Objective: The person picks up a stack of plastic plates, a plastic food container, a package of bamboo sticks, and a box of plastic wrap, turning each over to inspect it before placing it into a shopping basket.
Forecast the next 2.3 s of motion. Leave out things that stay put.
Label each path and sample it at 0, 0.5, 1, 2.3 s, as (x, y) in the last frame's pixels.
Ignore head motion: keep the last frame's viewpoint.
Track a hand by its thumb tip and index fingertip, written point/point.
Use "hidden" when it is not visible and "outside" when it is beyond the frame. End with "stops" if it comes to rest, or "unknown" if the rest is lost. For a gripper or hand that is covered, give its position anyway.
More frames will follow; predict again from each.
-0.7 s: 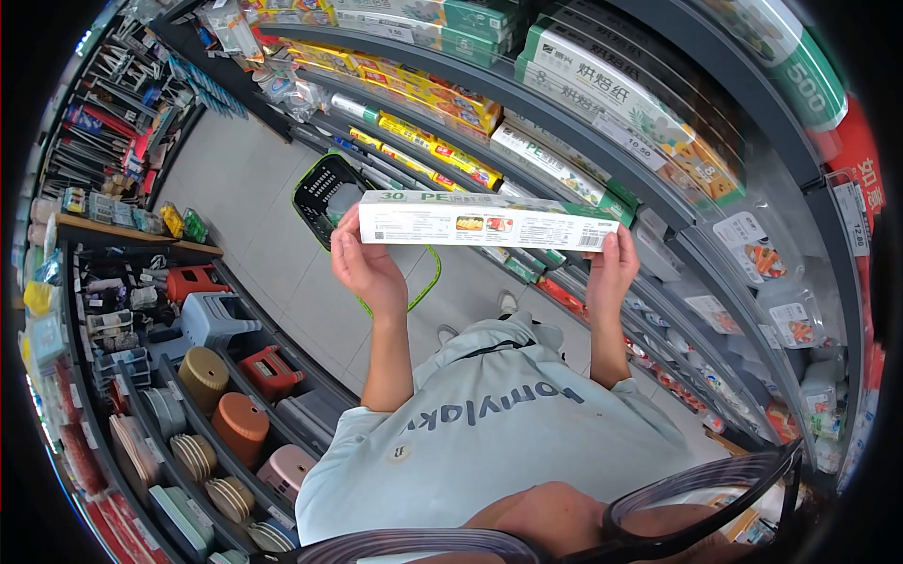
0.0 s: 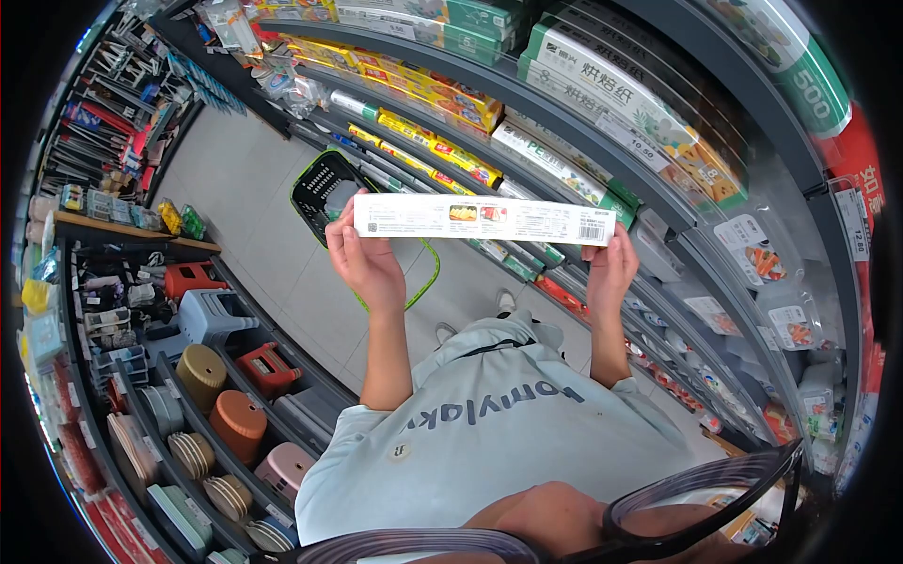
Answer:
white and green plastic wrap box: (484, 219) (489, 220) (476, 225) (386, 246)
left hand: (345, 230)/(354, 216) (348, 228)/(357, 215) (336, 233)/(345, 226) (361, 267)/(366, 272)
right hand: (619, 236)/(603, 217) (621, 244)/(609, 214) (620, 252)/(602, 218) (416, 223)/(420, 232)

